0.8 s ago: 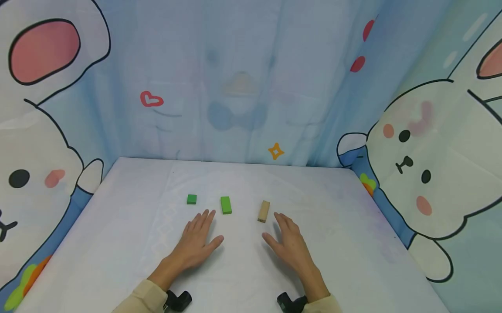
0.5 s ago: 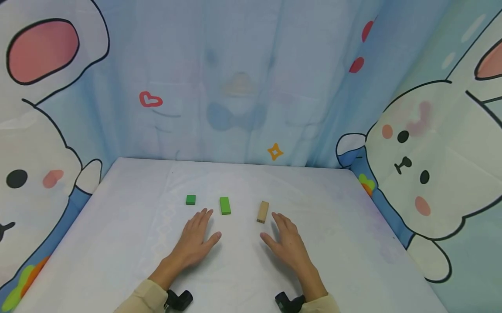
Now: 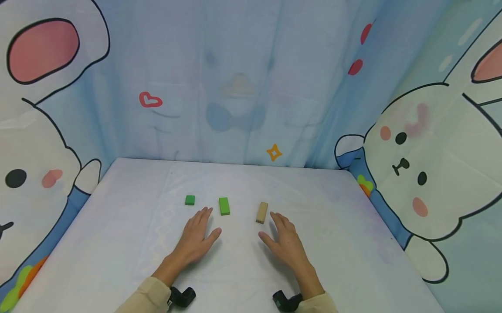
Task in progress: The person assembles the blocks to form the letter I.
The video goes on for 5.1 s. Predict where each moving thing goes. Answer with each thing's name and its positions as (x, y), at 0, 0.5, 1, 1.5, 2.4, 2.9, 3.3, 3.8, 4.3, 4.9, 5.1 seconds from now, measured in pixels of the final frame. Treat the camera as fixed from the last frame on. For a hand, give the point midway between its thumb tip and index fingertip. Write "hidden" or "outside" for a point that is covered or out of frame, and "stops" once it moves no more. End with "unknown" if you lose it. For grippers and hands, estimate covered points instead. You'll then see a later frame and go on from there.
left hand: (231, 217) (231, 213) (232, 212) (234, 210) (240, 209) stops

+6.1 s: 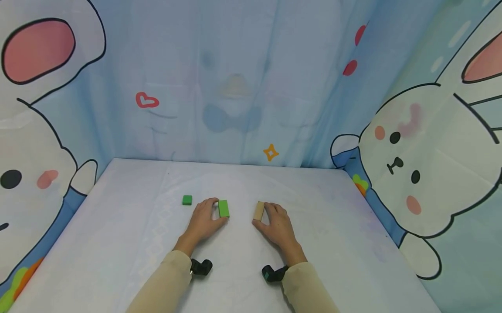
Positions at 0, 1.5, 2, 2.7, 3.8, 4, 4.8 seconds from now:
light green rectangular block: (224, 209) (229, 224) (231, 228) (231, 235) (233, 247) stops
left hand: (237, 207) (242, 222) (244, 225) (244, 232) (247, 245) stops

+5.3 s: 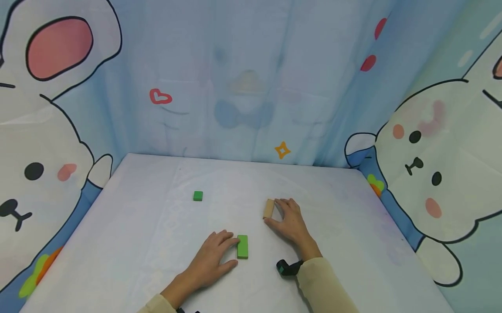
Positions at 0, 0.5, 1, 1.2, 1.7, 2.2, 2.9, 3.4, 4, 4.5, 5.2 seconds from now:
natural wood rectangular block: (268, 209) (268, 208) (267, 208) (268, 208) (264, 210) (259, 210) (249, 215) (244, 218) (244, 220) stops
right hand: (285, 207) (284, 208) (283, 208) (284, 208) (280, 208) (274, 210) (264, 213) (259, 217) stops

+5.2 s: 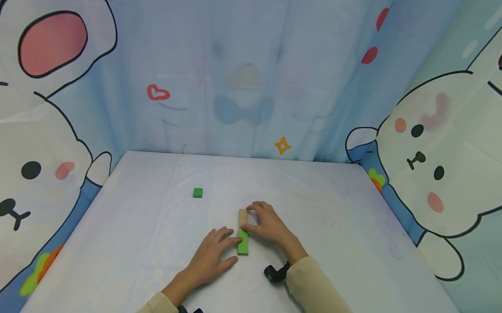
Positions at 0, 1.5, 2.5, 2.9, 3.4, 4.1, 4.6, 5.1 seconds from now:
left hand: (254, 245) (250, 239) (214, 208) (210, 201) (207, 195) (208, 192) stops
right hand: (258, 216) (261, 219) (258, 227) stops

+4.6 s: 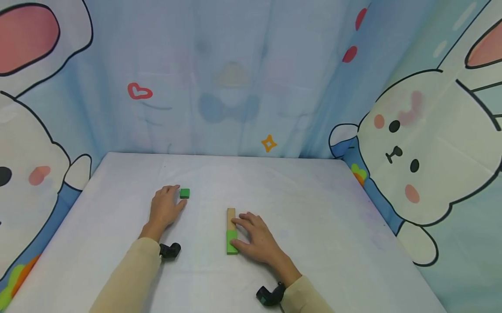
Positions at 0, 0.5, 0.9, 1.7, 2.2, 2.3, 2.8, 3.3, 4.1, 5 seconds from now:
small green square block: (184, 193) (185, 194) (186, 195) (192, 194) (199, 193) (202, 193) (213, 195) (222, 196) (231, 197) (231, 198)
left hand: (198, 191) (199, 192) (199, 194) (205, 192) (212, 192) (214, 192) (226, 194) (235, 194) (243, 195) (244, 197)

